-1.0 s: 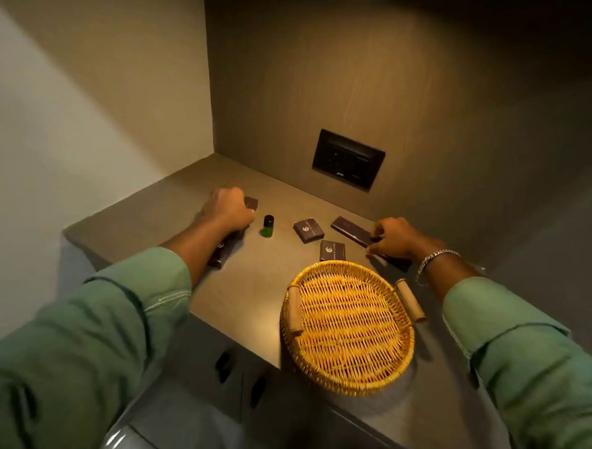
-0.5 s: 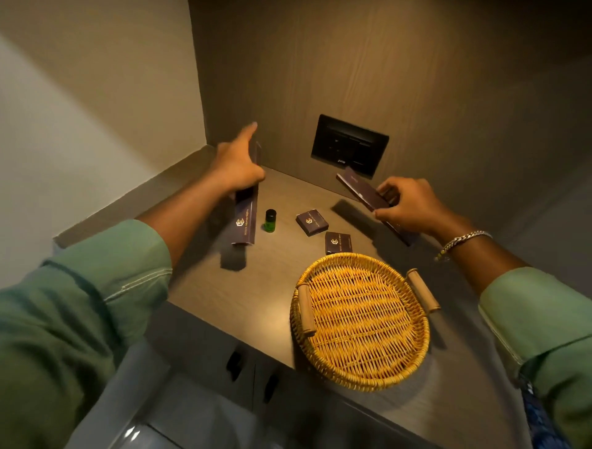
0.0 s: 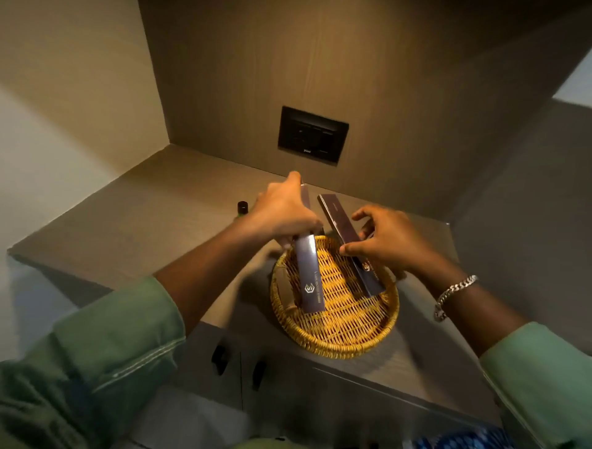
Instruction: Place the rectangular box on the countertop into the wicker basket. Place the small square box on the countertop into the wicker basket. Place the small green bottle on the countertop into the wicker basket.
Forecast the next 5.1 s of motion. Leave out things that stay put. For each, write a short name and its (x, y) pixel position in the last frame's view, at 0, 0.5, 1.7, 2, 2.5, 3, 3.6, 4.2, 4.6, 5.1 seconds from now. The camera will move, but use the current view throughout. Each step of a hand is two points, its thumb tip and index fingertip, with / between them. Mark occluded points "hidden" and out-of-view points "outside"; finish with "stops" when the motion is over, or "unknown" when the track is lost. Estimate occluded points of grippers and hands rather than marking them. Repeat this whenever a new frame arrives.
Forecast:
long dark brown box: (307, 252) (300, 277) stops
long dark brown box: (350, 243) (355, 257) (362, 271) stops
small square brown box: (284, 209) (284, 209) (297, 184) (301, 176) (323, 218) (342, 289) (336, 296) (330, 288) stops
small square brown box: (310, 227) (310, 227) (309, 226) (305, 225) (354, 229) (350, 314) (349, 318) (352, 322) stops
small green bottle with black cap: (242, 210) (242, 210) (242, 210) (242, 210) (242, 210) (242, 210) (242, 210) (242, 210) (237, 208) (297, 212)
left hand: (319, 224)/(306, 189) (309, 254)/(287, 226) (294, 214)/(290, 198) (301, 193)/(298, 172) (328, 240)/(338, 211) (326, 297)/(356, 285) (323, 300)/(353, 290) (282, 305)/(289, 281) (286, 310)/(288, 284) (288, 309)/(288, 290)
right hand: (341, 250)/(350, 216) (341, 262)/(358, 234) (307, 229)/(307, 209) (307, 233)/(309, 217) (348, 253)/(360, 233) (339, 322)/(361, 314) (336, 326)/(359, 313) (309, 234)/(313, 231) (233, 212)/(228, 202) (303, 219)/(295, 212)

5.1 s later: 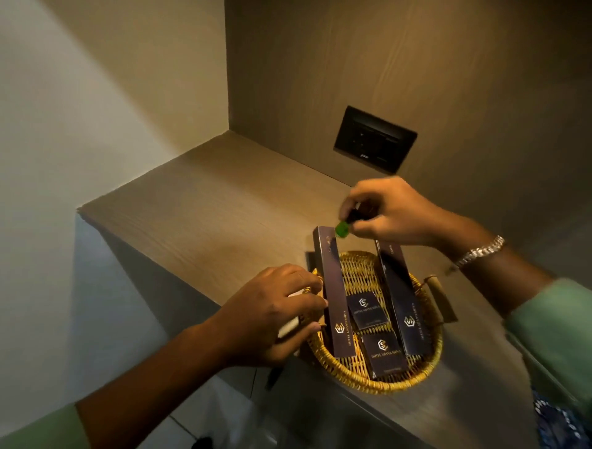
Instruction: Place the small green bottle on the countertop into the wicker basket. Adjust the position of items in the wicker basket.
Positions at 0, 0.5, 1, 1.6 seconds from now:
small green bottle with black cap: (347, 224) (367, 280) stops
round wicker basket with handles: (374, 322) (374, 322) (377, 325) (315, 255)
left hand: (319, 326)/(322, 304) (324, 330)/(324, 309) (321, 303)/(316, 281) (279, 210)/(284, 202)
right hand: (352, 232)/(344, 222) (367, 285)/(348, 267) (432, 290)/(432, 276) (374, 248)/(385, 240)

